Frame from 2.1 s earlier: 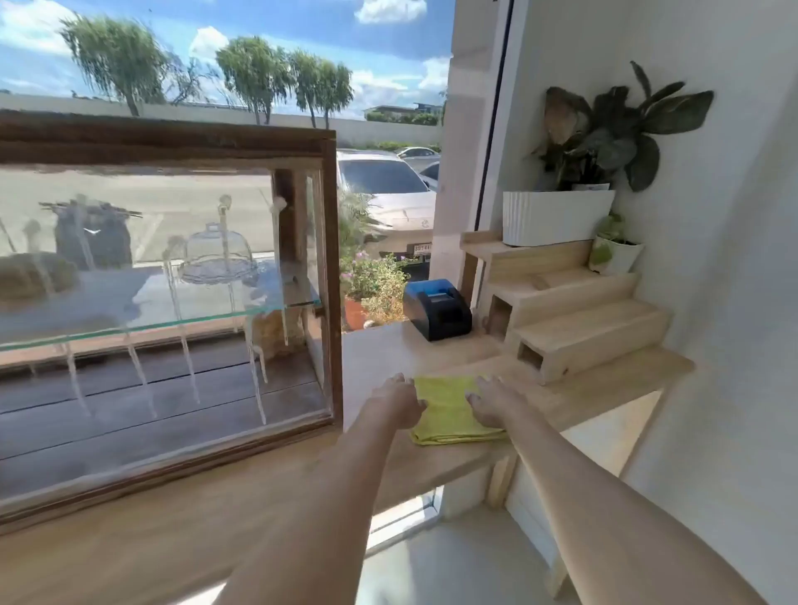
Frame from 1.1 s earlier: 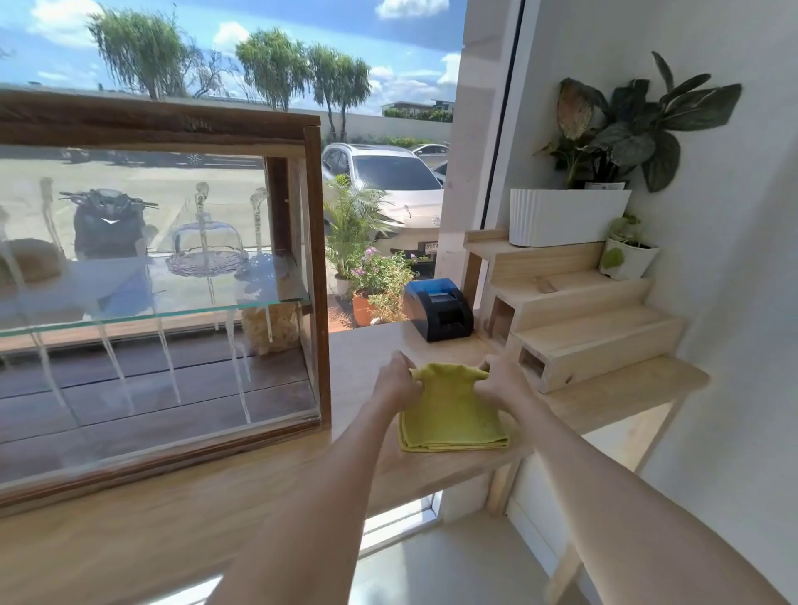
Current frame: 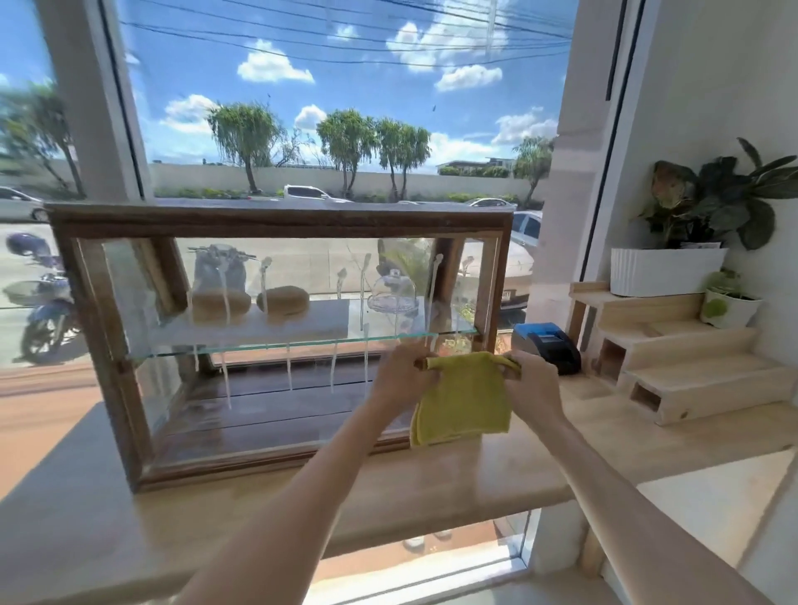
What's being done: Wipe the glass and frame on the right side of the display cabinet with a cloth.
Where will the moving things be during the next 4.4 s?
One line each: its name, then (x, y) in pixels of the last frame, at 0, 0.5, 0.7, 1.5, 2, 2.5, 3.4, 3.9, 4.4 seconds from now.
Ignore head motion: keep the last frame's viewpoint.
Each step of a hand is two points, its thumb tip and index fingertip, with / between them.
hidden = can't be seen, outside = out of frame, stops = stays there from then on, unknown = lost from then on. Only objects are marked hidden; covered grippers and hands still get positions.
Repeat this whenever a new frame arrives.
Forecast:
yellow cleaning cloth: (463, 398) (452, 308) (449, 295) (462, 286) (458, 283) (456, 283) (451, 295) (438, 384) (444, 342)
left hand: (438, 373)/(438, 372) (429, 281)/(434, 274) (432, 267)/(437, 259) (405, 246)/(388, 199) (399, 242)/(370, 199) (420, 243)/(387, 202) (424, 238)/(388, 209) (422, 238)/(388, 208) (420, 238)/(386, 202)
right hand: (505, 371)/(494, 370) (497, 275)/(498, 273) (487, 273)/(499, 258) (464, 265)/(490, 256) (443, 267)/(479, 248) (441, 282)/(432, 249) (439, 295)/(427, 268) (434, 390)/(415, 373) (441, 351)/(432, 328)

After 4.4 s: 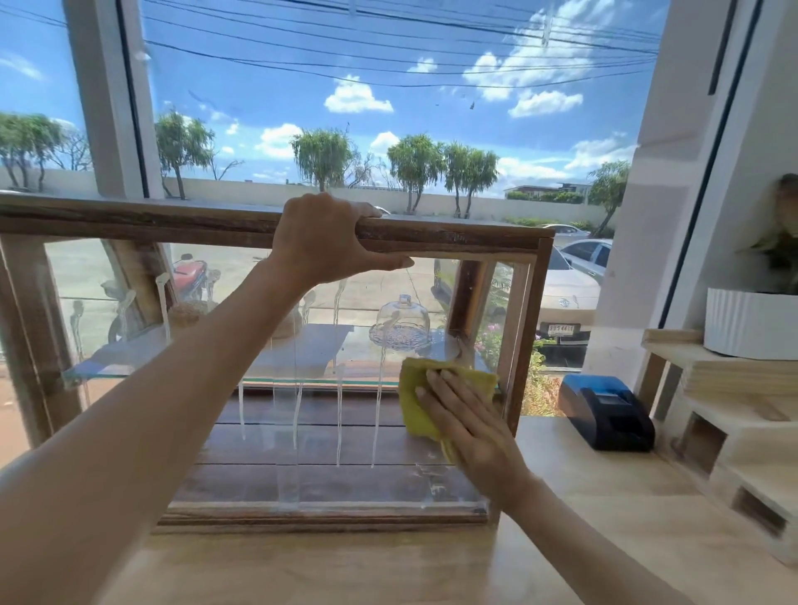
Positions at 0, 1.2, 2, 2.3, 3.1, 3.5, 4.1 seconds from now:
yellow cleaning cloth: (443, 402) (427, 467) (449, 400) (437, 479) (447, 408) (462, 297) (426, 411)
right hand: (438, 412)/(426, 380) (437, 474)/(414, 446) (444, 409)/(430, 378) (443, 494)/(416, 464) (458, 427)/(449, 391) (474, 320)/(455, 276) (440, 416)/(409, 401)

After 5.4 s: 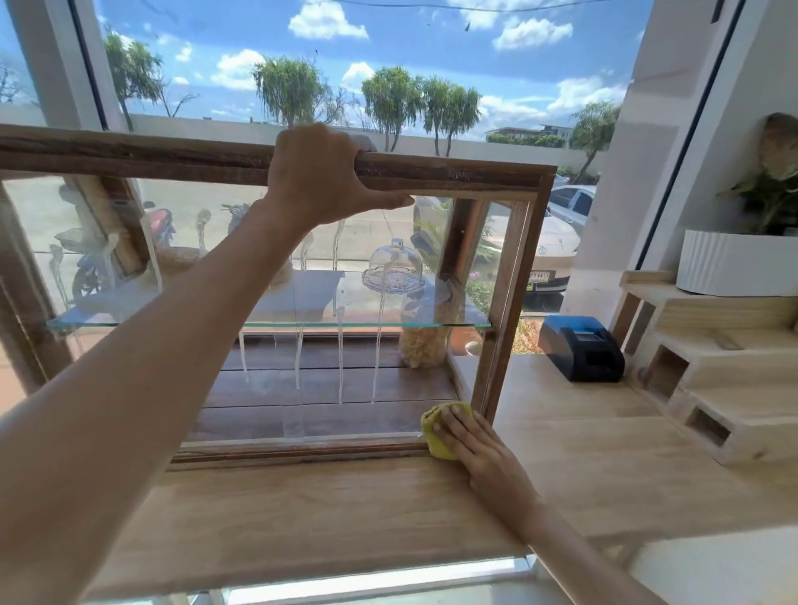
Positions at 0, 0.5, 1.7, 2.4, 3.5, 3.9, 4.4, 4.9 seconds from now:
yellow cleaning cloth: (446, 430) (458, 432) (371, 478) (437, 374) (352, 243) (327, 268) (354, 381) (355, 390)
left hand: (415, 196)/(374, 153) (373, 199)/(341, 148) (350, 194)/(315, 154) (324, 194)/(304, 148) (301, 187)/(279, 141) (301, 191)/(282, 141) (303, 191)/(283, 143) (311, 194)/(283, 142)
right hand: (470, 451)/(437, 418) (458, 482)/(465, 421) (384, 482)/(370, 438) (453, 378)/(453, 327) (341, 261)/(320, 219) (327, 289)/(296, 254) (370, 389)/(328, 370) (358, 397)/(337, 384)

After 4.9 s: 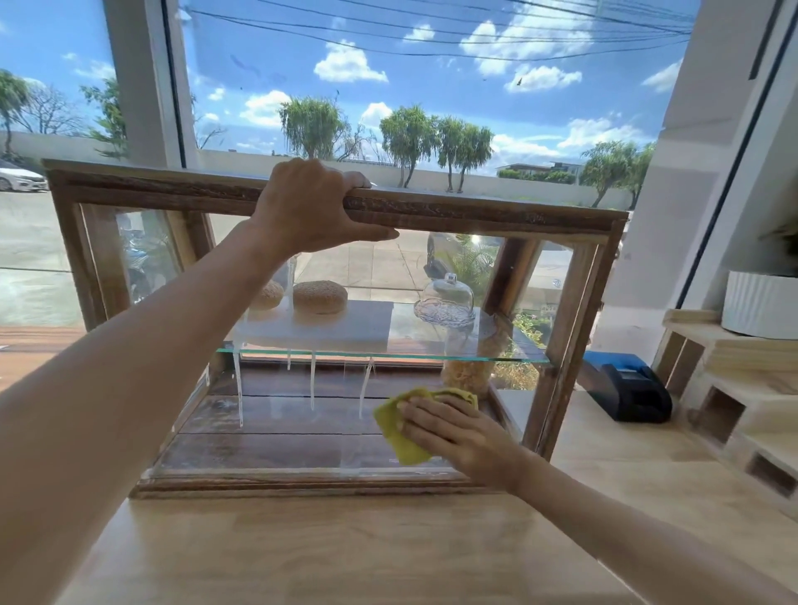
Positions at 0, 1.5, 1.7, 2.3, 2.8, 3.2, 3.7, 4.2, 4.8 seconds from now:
yellow cleaning cloth: (420, 422) (516, 289) (506, 328) (463, 456) (433, 293) (380, 339) (372, 469) (383, 331) (376, 466)
left hand: (402, 234)/(368, 184) (403, 236)/(370, 182) (402, 238)/(369, 183) (399, 233)/(370, 185) (375, 235)/(344, 185) (376, 228)/(338, 196) (378, 230)/(339, 199) (381, 232)/(344, 197) (377, 230)/(346, 193)
right hand: (423, 429)/(403, 415) (524, 302)/(496, 269) (511, 342)/(483, 310) (469, 463)/(439, 448) (442, 313)/(405, 273) (401, 356)/(356, 327) (391, 496)/(354, 476) (397, 342)/(361, 319) (386, 475)/(359, 462)

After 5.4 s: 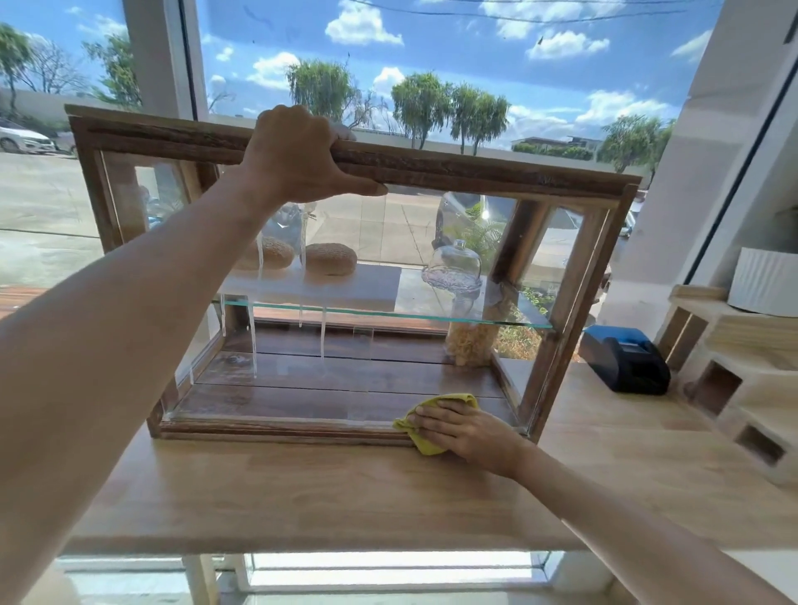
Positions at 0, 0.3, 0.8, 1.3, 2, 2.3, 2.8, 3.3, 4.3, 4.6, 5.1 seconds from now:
yellow cleaning cloth: (435, 422) (454, 390) (461, 410) (460, 451) (520, 435) (508, 445) (402, 364) (391, 419) (540, 436) (420, 420) (395, 417)
left hand: (392, 189)/(354, 156) (394, 189)/(357, 151) (420, 190)/(382, 150) (422, 191)/(384, 148) (422, 192)/(384, 147) (421, 192)/(381, 151) (421, 193)/(374, 155) (421, 192)/(376, 150) (425, 197)/(382, 151) (430, 197)/(381, 158) (422, 196)/(375, 156)
right hand: (442, 435)/(418, 423) (472, 396)/(444, 383) (469, 424)/(441, 403) (488, 463)/(443, 438) (530, 471)/(499, 421) (532, 470)/(498, 428) (427, 373)/(386, 353) (401, 433)/(378, 423) (541, 468)/(523, 435) (430, 432)/(404, 417) (403, 425)/(381, 415)

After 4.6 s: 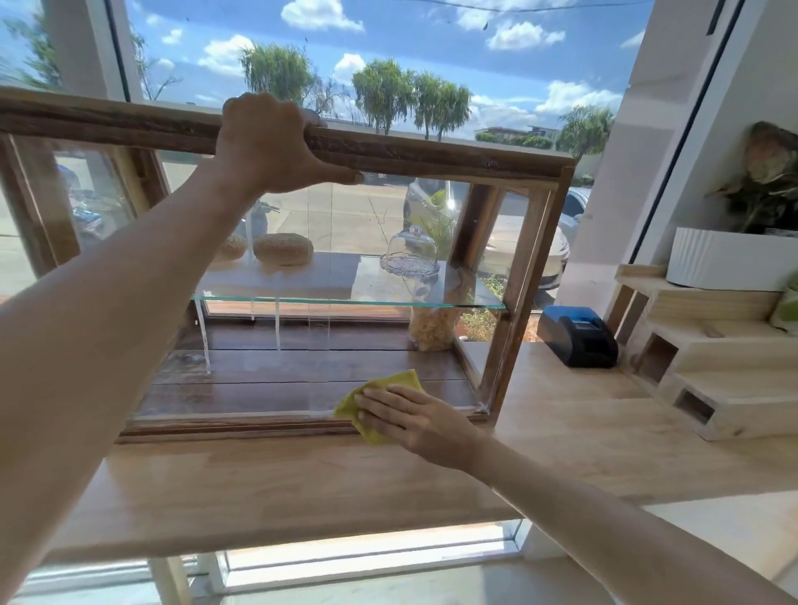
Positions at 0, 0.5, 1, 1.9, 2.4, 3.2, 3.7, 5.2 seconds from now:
yellow cleaning cloth: (379, 404) (356, 404) (459, 404) (443, 403) (452, 412) (487, 436) (465, 434) (419, 433)
left hand: (373, 180)/(324, 141) (366, 180)/(318, 140) (372, 181)/(316, 144) (446, 187)/(401, 148) (450, 187)/(405, 145) (448, 187)/(402, 147) (447, 185)/(402, 141) (447, 182)/(396, 154)
right hand: (389, 415)/(364, 403) (364, 411)/(342, 403) (469, 410)/(439, 396) (454, 417)/(433, 396) (461, 425)/(446, 403) (470, 460)/(480, 429) (457, 446)/(447, 418) (413, 456)/(408, 429)

